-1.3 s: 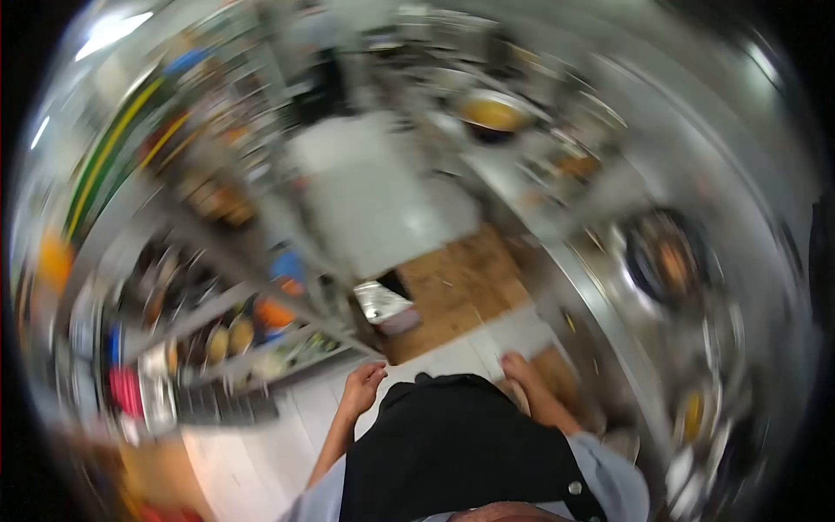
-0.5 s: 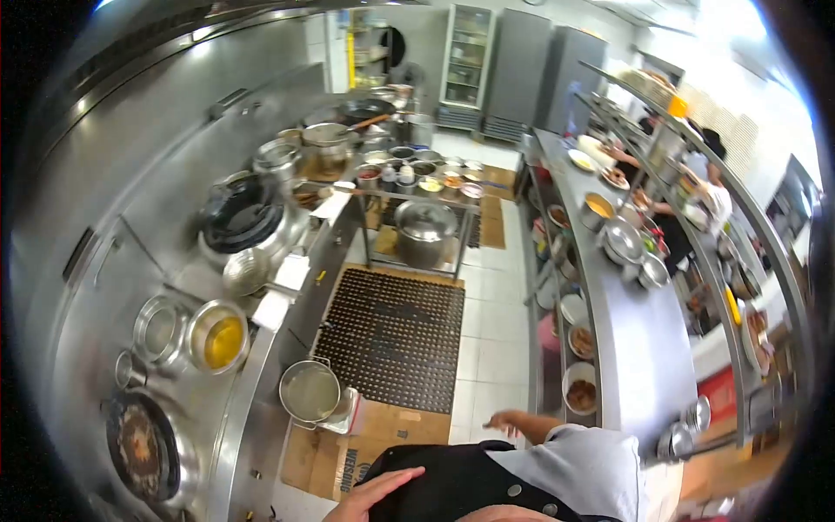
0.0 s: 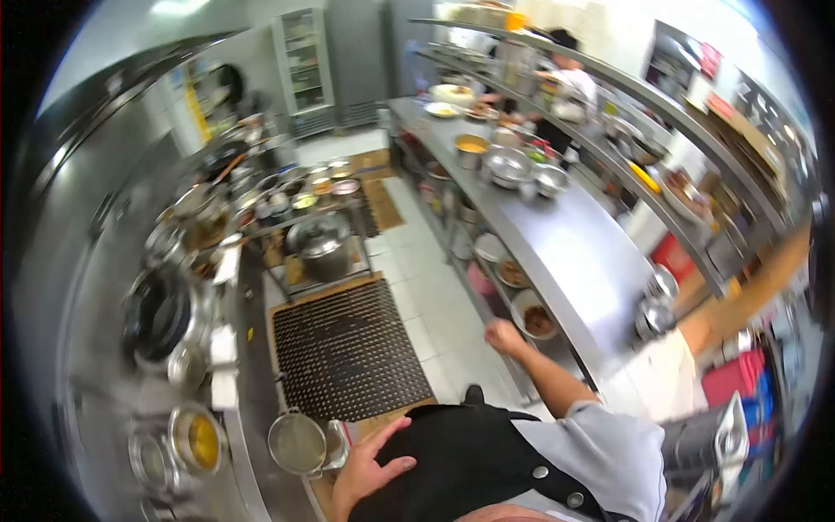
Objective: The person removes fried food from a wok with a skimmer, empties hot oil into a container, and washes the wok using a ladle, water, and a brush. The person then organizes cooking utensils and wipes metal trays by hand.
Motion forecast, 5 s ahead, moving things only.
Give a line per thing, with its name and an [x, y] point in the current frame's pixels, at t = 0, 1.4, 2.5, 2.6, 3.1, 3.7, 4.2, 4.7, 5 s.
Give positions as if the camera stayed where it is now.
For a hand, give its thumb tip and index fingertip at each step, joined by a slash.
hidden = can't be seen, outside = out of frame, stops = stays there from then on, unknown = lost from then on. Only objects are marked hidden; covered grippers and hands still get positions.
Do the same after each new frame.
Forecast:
white folded cloth: hidden [486, 197] outside outside outside outside hidden hidden outside
left hand: [416, 459]/[404, 418] [444, 257]/[452, 258] outside outside outside outside unknown
right hand: [488, 337]/[489, 336] [499, 198]/[493, 186] outside outside [321, 501]/[319, 494] outside outside [361, 498]/[364, 486] [344, 453]/[349, 445]

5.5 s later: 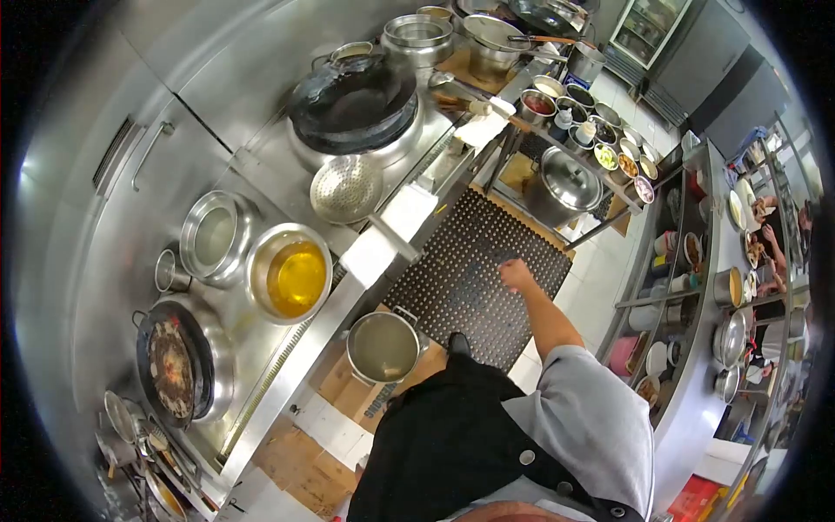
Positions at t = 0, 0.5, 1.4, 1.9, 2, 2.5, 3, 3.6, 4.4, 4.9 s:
white folded cloth: [316, 446] [382, 384] [396, 236] [248, 419] [217, 442] [181, 432] [187, 429] [190, 438] [189, 434] [242, 434]
perforated metal skimmer: [348, 191] [348, 191] [345, 185] [183, 326] [160, 372] [150, 397] [157, 392] [165, 390] [156, 367] [195, 353]
long metal ladle: [467, 95] [467, 95] [472, 73] [257, 196] [210, 271] [165, 374] [173, 385] [147, 378] [137, 341] [190, 307]
golden fried food piece: [174, 367] [174, 367] [174, 367] [174, 367] [174, 367] [174, 367] [178, 370] [171, 377] [156, 359] [202, 363]
left hand: [371, 454]/[366, 450] [394, 384]/[387, 378] [394, 221]/[390, 227] [247, 411]/[242, 406] [219, 436]/[213, 434] [185, 434]/[182, 438] [185, 426]/[186, 432] [182, 432]/[184, 427] [181, 427]/[184, 421] [233, 426]/[233, 418]
right hand: [499, 267]/[499, 270] [520, 209]/[519, 206] [493, 123]/[497, 123] [331, 257]/[322, 239] [267, 322]/[260, 305] [193, 396]/[194, 390] [201, 410]/[201, 406] [177, 407]/[173, 397] [176, 383]/[172, 371] [255, 353]/[243, 332]

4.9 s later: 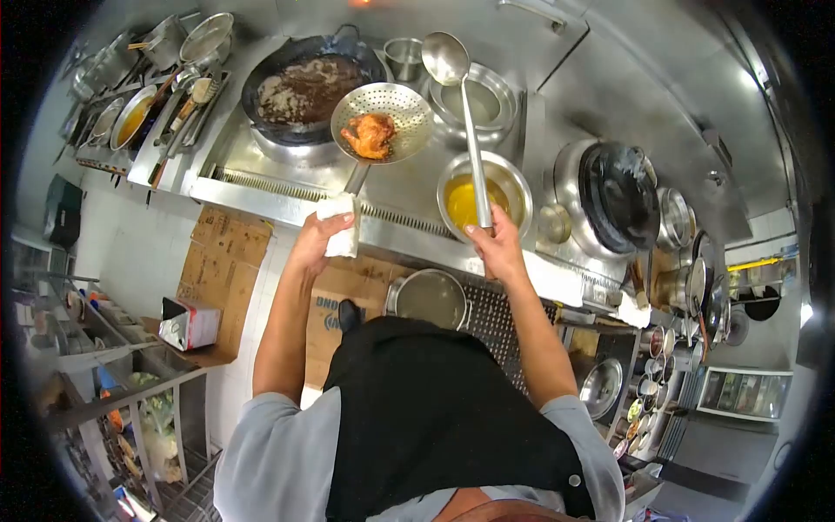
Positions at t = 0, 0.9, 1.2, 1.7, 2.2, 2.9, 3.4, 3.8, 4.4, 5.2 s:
white folded cloth: [341, 224] [282, 197] [256, 130] [264, 135] [255, 167] [485, 306] [643, 348] [682, 335] [700, 317] [703, 319]
perforated metal skimmer: [381, 124] [402, 169] [402, 169] [402, 169] [402, 169] [402, 169] [402, 169] [402, 169] hidden hidden
long metal ladle: [467, 124] [403, 83] [369, 8] [339, 27] [374, 57] [669, 265] [717, 369] [728, 368] [728, 356] [729, 353]
golden fried food piece: [369, 134] [398, 179] [398, 179] [398, 179] [398, 179] [398, 179] [398, 179] [398, 179] hidden hidden
black two-handled wok: [313, 89] [313, 89] [310, 88] [312, 87] [316, 117] [554, 236] [665, 333] [694, 341] [703, 332] [705, 331]
left hand: [351, 212]/[352, 205] [279, 178]/[289, 184] [246, 108]/[261, 121] [267, 127]/[269, 127] [261, 157]/[261, 156] [498, 291]/[495, 294] [651, 344]/[650, 345] [686, 333]/[686, 334] [704, 315]/[703, 318] [707, 316]/[706, 319]
right hand: [467, 224]/[475, 200] [412, 160]/[419, 148] [373, 48]/[381, 46] [366, 53]/[368, 50] [412, 98]/[406, 86] [661, 337]/[663, 314] [699, 419]/[702, 409] [713, 412]/[715, 404] [719, 392]/[721, 386] [723, 387]/[722, 382]

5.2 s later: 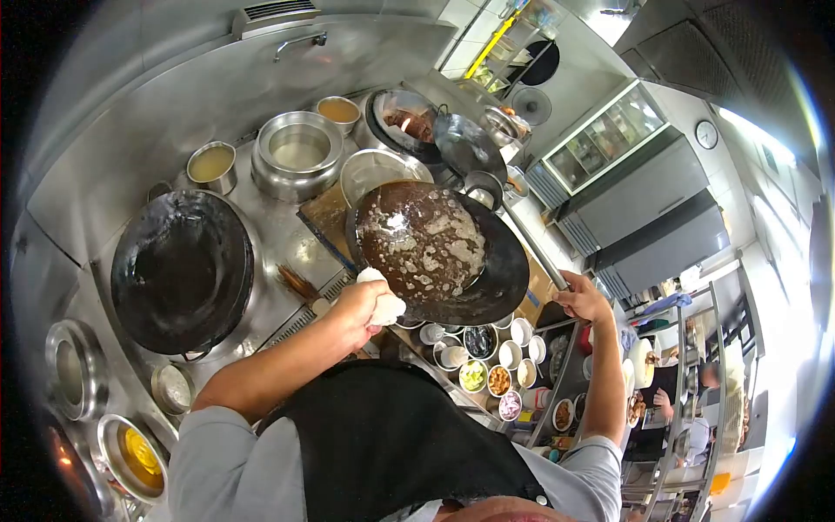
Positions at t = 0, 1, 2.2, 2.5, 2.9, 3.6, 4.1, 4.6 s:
white folded cloth: [382, 299] [382, 285] [404, 250] [414, 255] [417, 258] [212, 508] [166, 505] outside
long metal ladle: [519, 232] [523, 225] [538, 165] [522, 114] [546, 151] [332, 269] [345, 276] [345, 276]
black two-handled wok: [440, 252] [435, 247] [457, 202] [467, 168] [448, 182] [155, 416] [109, 425] [108, 496]
left hand: [387, 282]/[390, 289] [391, 270]/[394, 277] [409, 237]/[411, 244] [419, 238]/[426, 247] [419, 245]/[421, 250] [196, 489]/[201, 494] [151, 494]/[157, 495] outside
right hand: [557, 294]/[551, 280] [554, 289]/[550, 270] [571, 216]/[569, 200] [559, 168]/[556, 136] [546, 260]/[553, 232] [371, 328]/[371, 304] [246, 361]/[254, 363] [199, 349]/[197, 348]

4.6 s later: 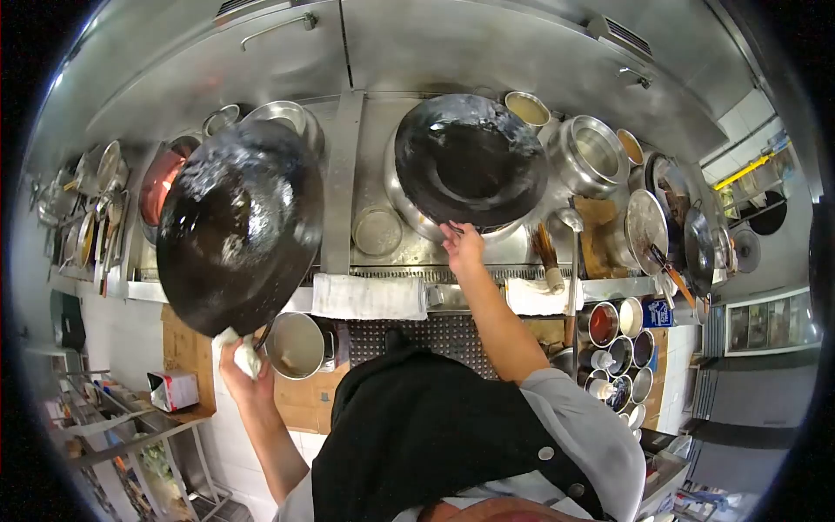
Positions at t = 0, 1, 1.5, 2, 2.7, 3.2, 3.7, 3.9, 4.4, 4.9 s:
white folded cloth: [240, 352] [190, 453] [154, 435] [156, 434] [202, 429] [340, 324] [434, 230] [443, 218] [451, 222] [455, 223]
long metal ladle: [575, 264] [575, 264] [575, 264] [575, 264] [575, 264] [575, 264] [574, 269] [576, 256] [614, 166] [604, 165]
black two-handled wok: [240, 228] [150, 389] [129, 377] [135, 372] [221, 320] [399, 220] [473, 170] [476, 166] [470, 164] [468, 164]
black two-handled wok: [471, 161] [321, 183] [168, 189] [157, 188] stops
left hand: [235, 337]/[238, 330] [180, 444]/[181, 444] [150, 430]/[150, 427] [153, 429]/[154, 425] [197, 415]/[200, 414] [346, 304]/[347, 315] [442, 220]/[439, 221] [450, 206]/[448, 208] [457, 208]/[454, 208] [459, 210]/[458, 212]
right hand: [462, 220]/[457, 219] [340, 268]/[339, 267] [159, 242]/[161, 243] [137, 250]/[143, 247] [433, 417]/[431, 415] [492, 420]/[492, 422] [569, 326]/[582, 319] [567, 310]/[572, 311] [601, 190]/[604, 189] [613, 186]/[611, 189]

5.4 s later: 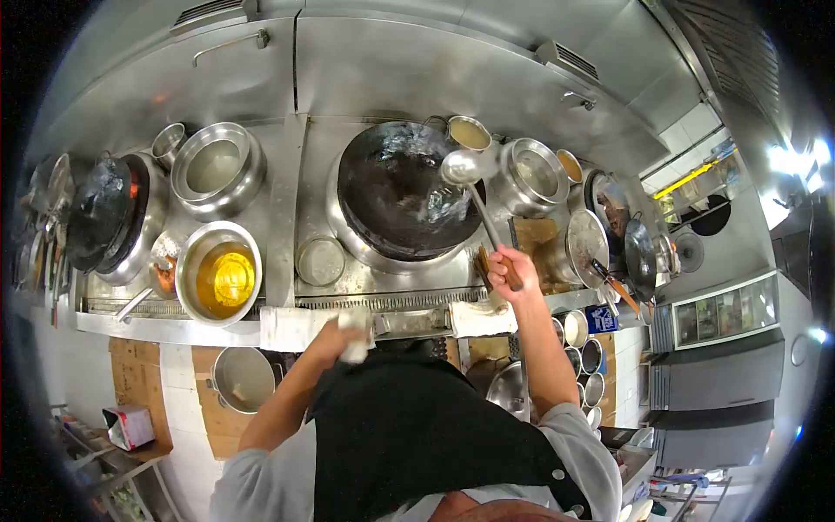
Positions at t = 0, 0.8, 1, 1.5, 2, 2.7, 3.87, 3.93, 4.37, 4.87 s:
white folded cloth: [354, 334] [349, 393] [348, 403] [347, 425] [313, 411] hidden outside outside [209, 441] [178, 384]
long metal ladle: [479, 209] [451, 239] stops
mesh strainer with wooden handle: [587, 247] [587, 247] [576, 247] [602, 244] [513, 235] [593, 250] stops
left hand: [364, 329]/[363, 319] [335, 417]/[328, 412] [348, 413]/[342, 411] [358, 422]/[360, 424] [318, 397]/[320, 393] [335, 410]/[324, 399] [339, 516]/[337, 515] [320, 517]/[319, 516] [213, 438]/[209, 437] [170, 375]/[174, 375]
right hand: [500, 244]/[499, 248] [602, 287]/[605, 275] [627, 296]/[634, 282] [607, 329]/[607, 320] [546, 300]/[544, 282] [596, 317]/[594, 318] [438, 334]/[435, 329] [448, 327]/[444, 325] [382, 404]/[383, 411] [339, 387]/[340, 391]

